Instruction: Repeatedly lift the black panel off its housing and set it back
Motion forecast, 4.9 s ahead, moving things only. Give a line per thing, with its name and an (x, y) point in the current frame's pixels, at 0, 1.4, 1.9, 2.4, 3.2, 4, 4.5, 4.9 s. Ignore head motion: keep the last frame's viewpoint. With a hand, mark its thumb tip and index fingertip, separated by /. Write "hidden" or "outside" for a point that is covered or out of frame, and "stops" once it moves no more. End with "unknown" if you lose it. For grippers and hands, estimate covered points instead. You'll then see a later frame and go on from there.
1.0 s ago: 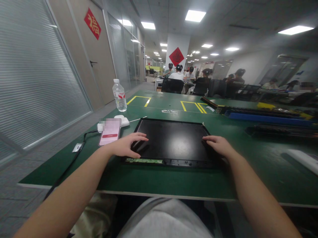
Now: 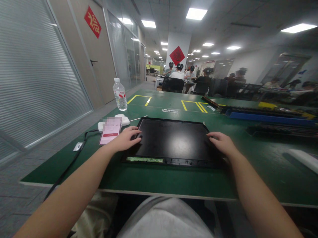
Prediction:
left hand: (142, 139)/(142, 134) (134, 137)/(139, 133) (135, 137)/(140, 133) (134, 136)/(139, 133) (134, 137)/(140, 132) (147, 150)/(150, 138) (148, 155)/(153, 142) (147, 144)/(148, 136)
right hand: (211, 139)/(207, 136) (215, 145)/(210, 142) stops

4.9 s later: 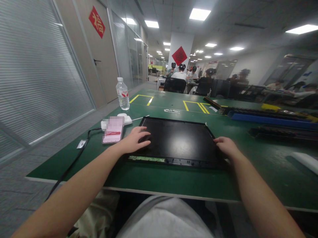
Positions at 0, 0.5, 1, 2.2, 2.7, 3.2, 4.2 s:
flat black display panel: (176, 138) (177, 138) (177, 136) (176, 135) (176, 136) (176, 134) (174, 127)
left hand: (149, 143)/(150, 136) (137, 135)/(143, 131) (138, 134)/(143, 124) (144, 134)/(143, 125) (144, 135)/(143, 126) (143, 133)/(143, 124) (141, 127)/(142, 116)
right hand: (218, 147)/(213, 142) (217, 147)/(212, 142) (217, 146)/(212, 142) (218, 146)/(212, 142) (217, 146)/(211, 142) (217, 146)/(211, 142) (213, 137)/(212, 136)

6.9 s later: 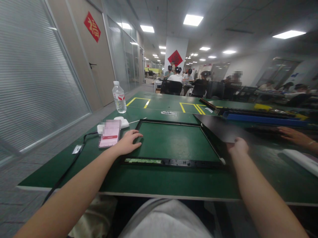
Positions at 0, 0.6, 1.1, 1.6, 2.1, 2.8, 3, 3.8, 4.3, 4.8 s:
flat black display panel: (225, 129) (224, 129) (224, 129) (224, 128) (209, 120) (173, 128) (169, 126) (167, 132) (168, 133) (170, 135)
left hand: (142, 144)/(143, 137) (142, 144)/(143, 137) (140, 141)/(142, 137) (139, 140)/(142, 133) (138, 128)/(138, 124) (130, 125)/(134, 120) (127, 124)/(131, 118) unknown

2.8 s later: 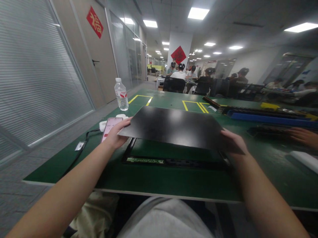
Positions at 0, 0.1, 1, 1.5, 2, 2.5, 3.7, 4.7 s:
flat black display panel: (175, 126) (171, 125) (169, 130) (170, 131) (172, 133) stops
right hand: (219, 132)/(213, 127) (214, 136)/(208, 130) stops

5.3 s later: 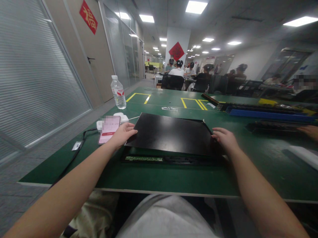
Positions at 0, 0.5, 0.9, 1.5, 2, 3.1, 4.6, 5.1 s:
right hand: (214, 133)/(212, 130) (213, 133)/(211, 132) (213, 134)/(211, 133) (213, 133)/(211, 133) (213, 135)/(211, 133) (215, 135)/(212, 132) (216, 143)/(210, 138) (214, 141)/(210, 138)

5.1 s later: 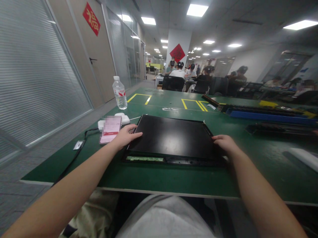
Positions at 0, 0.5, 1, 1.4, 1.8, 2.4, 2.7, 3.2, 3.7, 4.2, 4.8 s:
left hand: (144, 134)/(141, 130) (144, 137)/(141, 132) (143, 138)/(140, 133) (142, 138)/(139, 132) (142, 138)/(139, 132) (143, 138)/(141, 129) (143, 142)/(143, 132) (142, 148)/(146, 135) (138, 157)/(148, 139) (139, 156)/(149, 140) (142, 141)/(143, 133)
right hand: (215, 143)/(210, 139) (216, 144)/(211, 139) (216, 145)/(210, 139) (215, 145)/(211, 139) (216, 144)/(210, 139) (216, 145)/(210, 139) (216, 144)/(210, 140) (210, 141)/(205, 135) (208, 142)/(201, 137) (207, 142)/(201, 138) (209, 140)/(204, 136)

